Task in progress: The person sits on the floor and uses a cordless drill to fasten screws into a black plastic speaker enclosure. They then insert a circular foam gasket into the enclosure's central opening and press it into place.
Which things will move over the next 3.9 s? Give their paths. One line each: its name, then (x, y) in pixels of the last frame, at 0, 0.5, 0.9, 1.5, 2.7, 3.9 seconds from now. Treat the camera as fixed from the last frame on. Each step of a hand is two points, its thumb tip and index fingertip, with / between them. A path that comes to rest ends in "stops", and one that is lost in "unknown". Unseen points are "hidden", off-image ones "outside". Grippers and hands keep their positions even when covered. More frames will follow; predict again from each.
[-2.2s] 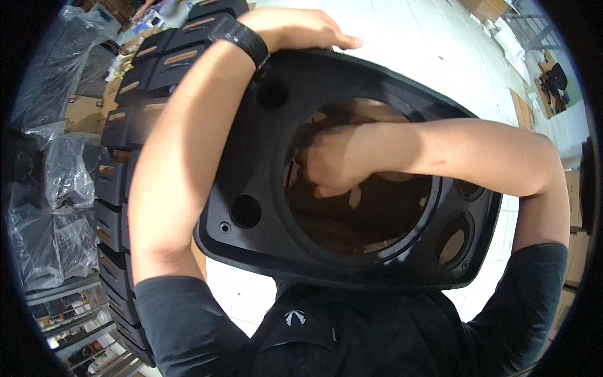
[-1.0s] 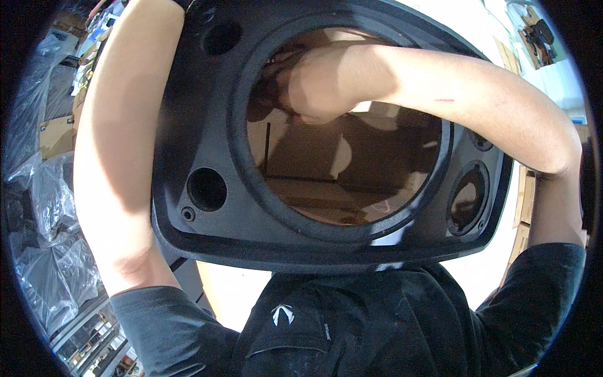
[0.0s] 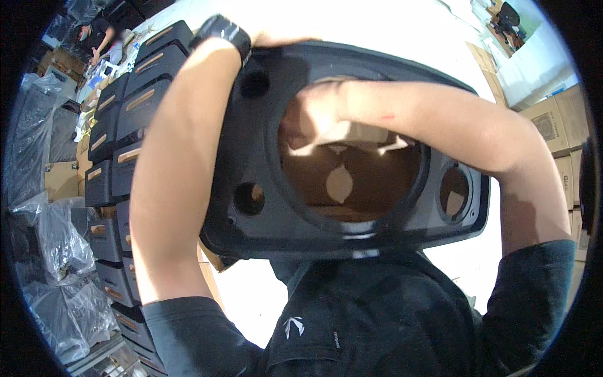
black speaker enclosure: (344, 156) (334, 199) (336, 180) (346, 192) (331, 197) (312, 185)
left hand: (320, 39)/(313, 24) (245, 82)/(234, 92) (254, 66)/(248, 66) (254, 97)/(251, 92) (231, 92)/(256, 106) (344, 285)/(339, 272)
right hand: (301, 153)/(301, 139) (294, 179)/(295, 170) (286, 169)/(286, 161) (311, 181)/(302, 174) (281, 182)/(272, 180) (268, 184)/(267, 179)

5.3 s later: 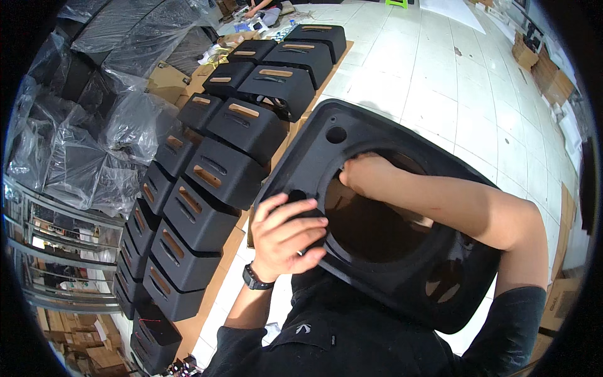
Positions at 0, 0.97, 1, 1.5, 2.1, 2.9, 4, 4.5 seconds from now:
black speaker enclosure: (382, 212) (394, 189) (395, 190) (389, 195) (373, 207) (375, 213) (363, 217) (363, 224)
left hand: (330, 250)/(321, 235) (377, 275)/(362, 242) (376, 273)/(361, 240) (359, 233)/(351, 217) (339, 192)/(332, 190) (359, 175)/(356, 177) (327, 128)/(327, 143) (341, 133)/(343, 136)
right hand: (357, 186)/(356, 183) (387, 180)/(376, 171) (390, 179)/(382, 170) (366, 177)/(365, 172) (332, 163)/(326, 156) (360, 178)/(356, 170) (356, 92)/(353, 93) (345, 105)/(354, 102)

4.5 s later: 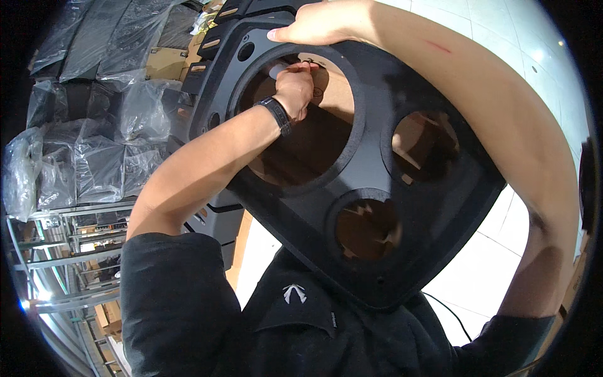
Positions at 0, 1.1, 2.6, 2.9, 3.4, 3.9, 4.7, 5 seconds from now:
black speaker enclosure: (344, 160) (341, 159) (327, 124) (343, 130) (311, 117) (279, 143) (308, 172) (316, 162)
left hand: (305, 65)/(310, 67) (302, 71)/(295, 74) (283, 232)/(249, 182) (251, 80)/(236, 71) (322, 39)/(308, 57) (356, 159)/(321, 139) (325, 110)/(299, 101) (324, 111)/(299, 107)
right hand: (271, 36)/(299, 29) (271, 49)/(307, 29) (472, 44)/(450, 57) (489, 51)/(454, 53) (389, 157)/(366, 147) (452, 152)/(428, 169) (290, 110)/(300, 120) (290, 127)/(297, 134)

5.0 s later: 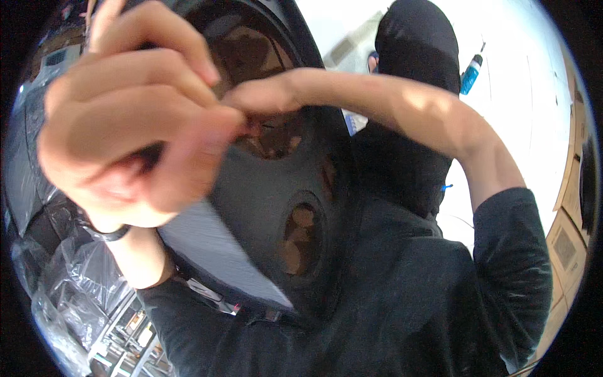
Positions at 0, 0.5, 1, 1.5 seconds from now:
black speaker enclosure: (264, 174) (229, 123) (196, 115) (277, 69)
left hand: (210, 134)/(174, 150) (236, 210)/(202, 154) (159, 234)/(155, 192) (53, 98)/(86, 38)
right hand: (211, 141)/(225, 142) outside unknown

